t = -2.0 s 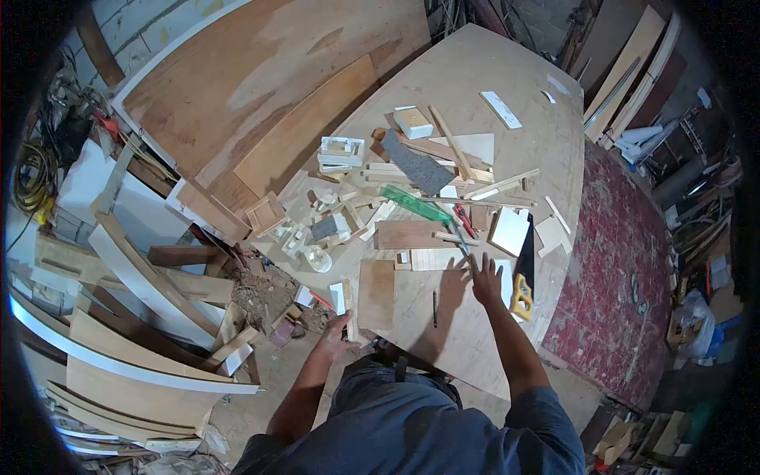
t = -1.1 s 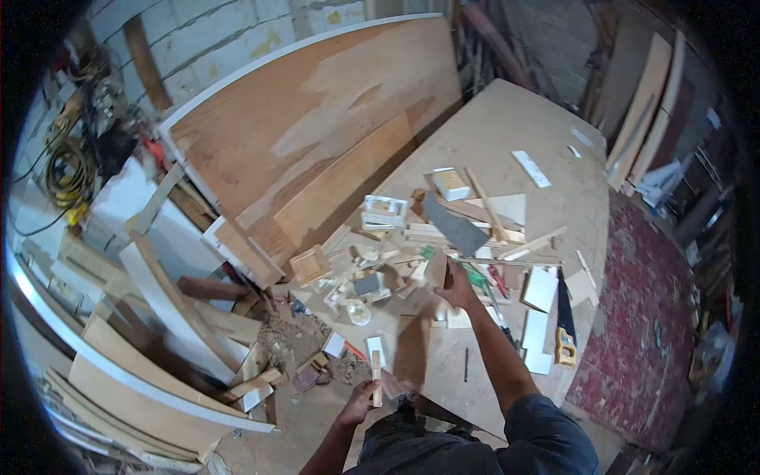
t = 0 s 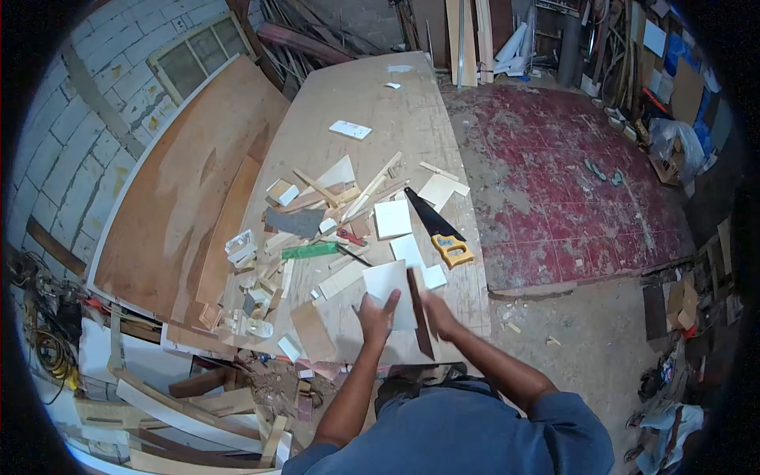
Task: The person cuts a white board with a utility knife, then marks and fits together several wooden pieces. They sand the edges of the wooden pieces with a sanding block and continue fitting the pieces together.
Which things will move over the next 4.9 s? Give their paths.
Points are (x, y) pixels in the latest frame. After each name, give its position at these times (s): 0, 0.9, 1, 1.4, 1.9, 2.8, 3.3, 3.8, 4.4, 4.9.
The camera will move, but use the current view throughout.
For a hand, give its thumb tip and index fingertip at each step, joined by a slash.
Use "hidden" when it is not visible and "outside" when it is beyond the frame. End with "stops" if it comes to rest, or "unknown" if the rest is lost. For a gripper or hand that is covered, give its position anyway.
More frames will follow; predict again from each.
wooden sanding block with maroon sandpaper: (420, 312) (423, 290) (436, 257) (430, 269) (450, 261) (464, 273) (428, 332) (339, 363) (367, 327) (365, 323)
small wooden board with one white face: (389, 296) (385, 272) (407, 283) (397, 273) (418, 280) (421, 317) (431, 309) stops
dark pencil: (356, 312) (356, 312) (356, 312) (356, 312) (356, 312) (356, 312) (356, 312) (354, 310) (393, 301) (359, 326)
left hand: (400, 292)/(383, 295) (403, 266)/(373, 273) (421, 280)/(387, 280) (412, 268)/(381, 267) (433, 278)/(403, 275) (428, 321)/(417, 316) (381, 320)/(399, 324) (312, 361)/(312, 359) (349, 328)/(346, 319) (348, 341)/(340, 312)
right hand: (422, 290)/(412, 290) (424, 275)/(414, 264) (439, 239)/(422, 239) (429, 253)/(420, 251) (453, 244)/(433, 249) (453, 300)/(483, 244) (428, 350)/(414, 311) (346, 318)/(355, 317) (389, 308)/(385, 301) (354, 325)/(357, 321)

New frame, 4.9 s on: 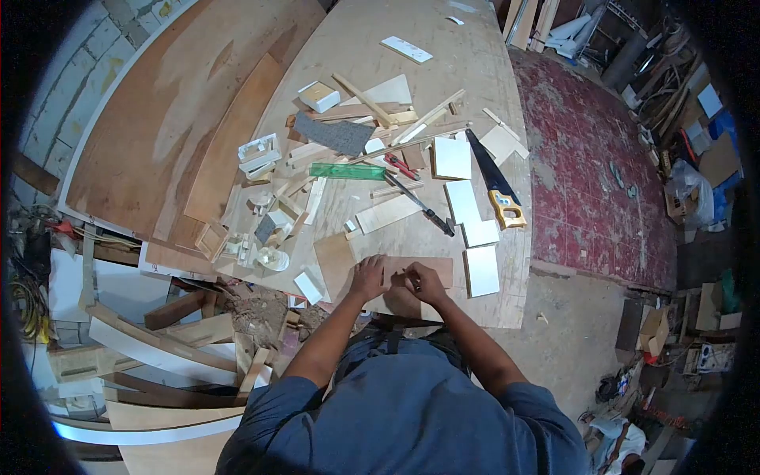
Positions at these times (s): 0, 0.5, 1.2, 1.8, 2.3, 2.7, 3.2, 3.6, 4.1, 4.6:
dark pencil: (407, 274) (400, 266) (398, 271) (405, 273) (411, 263) (414, 273) (415, 270) (429, 273) (437, 270) (444, 270)
right hand: (407, 275)/(411, 271) (396, 273)/(402, 269) (395, 279)/(401, 275) (403, 279)/(407, 276) (411, 271)/(416, 268) (412, 279)/(417, 275) (417, 275)/(421, 271) (427, 278)/(432, 275) (430, 273)/(437, 272) (440, 273)/(446, 271)

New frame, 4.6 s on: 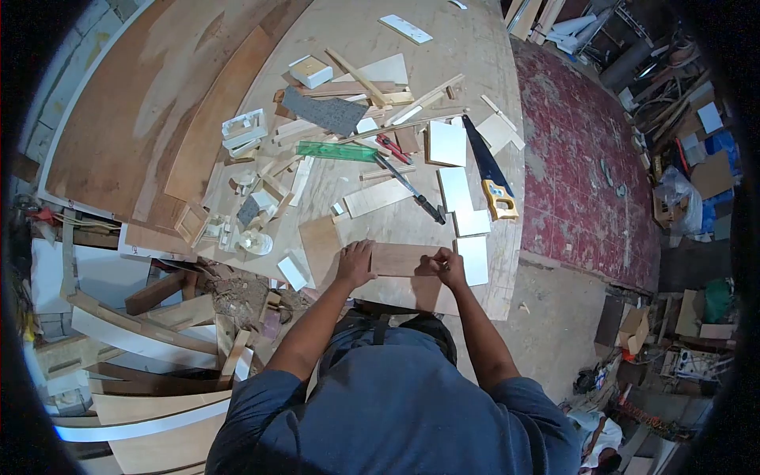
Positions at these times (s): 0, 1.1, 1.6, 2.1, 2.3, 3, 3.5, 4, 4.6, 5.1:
wooden sanding block with maroon sandpaper: (397, 260) (398, 259) (313, 247) (347, 221) (350, 224) (350, 224) (350, 224) (343, 225) (472, 216) (487, 288)
small wooden board with one white face: (473, 260) (473, 260) (473, 260) (473, 260) (473, 260) (458, 271) (341, 307) (303, 315) (395, 261) (454, 260)
dark pencil: (435, 260) (462, 274) (499, 279) (484, 275) (496, 283) (483, 290) (416, 268) stops
left hand: (375, 277)/(371, 242) (373, 274)/(374, 240) (342, 266)/(327, 222) (394, 253)/(382, 218) (433, 281)/(423, 256) (457, 281)/(448, 271) (327, 313)/(350, 305) (288, 326)/(307, 301) (385, 262)/(391, 249) (457, 263)/(453, 250)
right hand: (430, 262)/(436, 260) (457, 272)/(461, 274) (496, 277)/(499, 277) (486, 285)/(486, 272) (496, 290)/(497, 274) (482, 298)/(480, 282) (403, 251)/(397, 227) (359, 242)/(353, 204) (470, 240)/(474, 211) (496, 320)/(497, 281)

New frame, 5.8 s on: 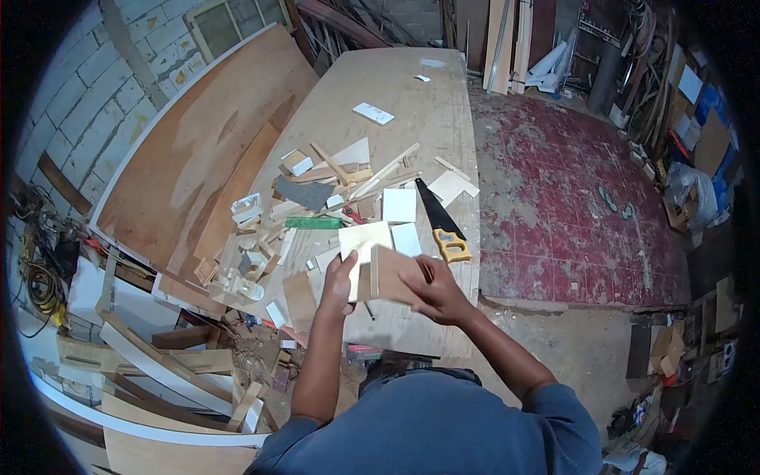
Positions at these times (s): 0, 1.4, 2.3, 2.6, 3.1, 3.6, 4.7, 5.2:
wooden sanding block with maroon sandpaper: (401, 277) (427, 237) (426, 255) (431, 275) (411, 250) (432, 255) (421, 258) (418, 255)
small wooden board with one white face: (363, 254) (403, 286) (418, 309) (410, 311) (408, 303) (399, 279) (384, 265) (377, 264)
left hand: (356, 251)/(366, 248) (396, 285)/(387, 269) (417, 293)/(410, 271) (402, 306)/(403, 290) (408, 288)/(401, 266) (388, 279)/(384, 260) (382, 273)/(374, 256) (369, 267)/(365, 252)
right hand: (410, 300)/(405, 265) (435, 261)/(433, 230) (434, 286)/(431, 249) (443, 289)/(427, 269) (422, 282)/(415, 245) (429, 275)/(442, 232) (416, 277)/(425, 244) (412, 308)/(422, 266)

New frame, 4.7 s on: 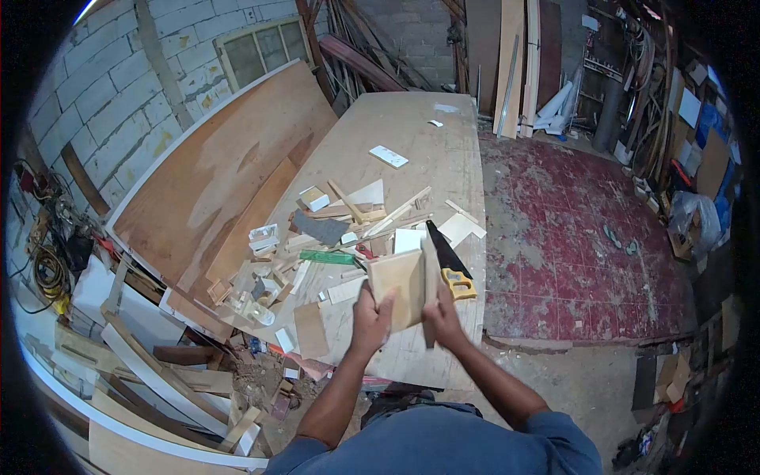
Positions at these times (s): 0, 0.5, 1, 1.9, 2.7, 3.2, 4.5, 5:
wooden sanding block with maroon sandpaper: (430, 289) (427, 285) (439, 306) (445, 272) (429, 315) (458, 292) (416, 286) (427, 273)
small wooden board with one white face: (397, 291) (391, 289) (409, 296) (408, 289) (361, 271) (413, 289) (395, 304) (394, 302)
left hand: (395, 297)/(388, 283) (384, 291)/(381, 279) (407, 302)/(390, 290) (403, 300)/(385, 284) (347, 271)/(346, 263) (405, 299)/(396, 285) (398, 313)/(393, 299) (394, 310)/(392, 305)
right hand: (425, 305)/(434, 275) (420, 331)/(431, 294) (430, 332)/(446, 294) (436, 304)/(446, 255) (430, 333)/(431, 299) (470, 287)/(451, 283) (422, 309)/(421, 282) (424, 289)/(431, 268)

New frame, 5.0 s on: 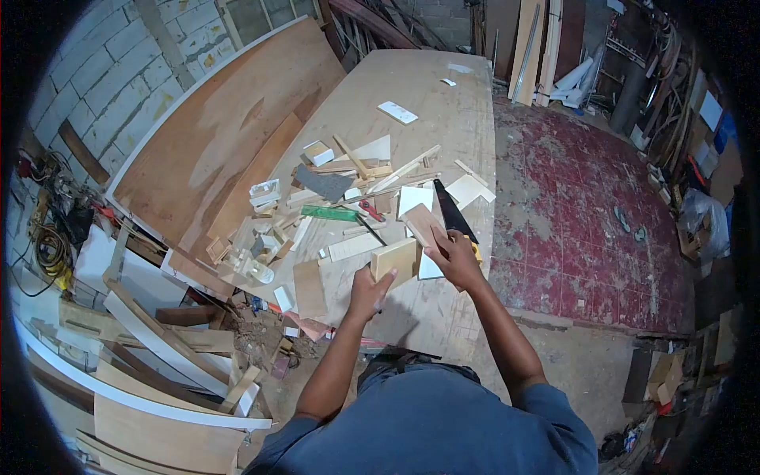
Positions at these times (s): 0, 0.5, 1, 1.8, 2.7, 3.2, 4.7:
wooden sanding block with maroon sandpaper: (431, 235) (442, 242) (457, 227) (424, 272) (419, 251) (411, 258) (419, 248)
small wooden board with one white face: (394, 264) (399, 261) (420, 265) (398, 257) (385, 230) (367, 217) (382, 234)
left hand: (393, 273)/(391, 267) (387, 264)/(387, 258) (408, 268)/(403, 259) (398, 265)/(395, 255) (393, 242)/(390, 236) (372, 226)/(369, 221) (385, 245)/(383, 239)
right hand: (427, 252)/(435, 229) (436, 247)/(442, 221) (458, 232)/(463, 206) (418, 280)/(429, 249) (415, 280)/(425, 247) (408, 287)/(415, 252) (419, 265)/(423, 236)

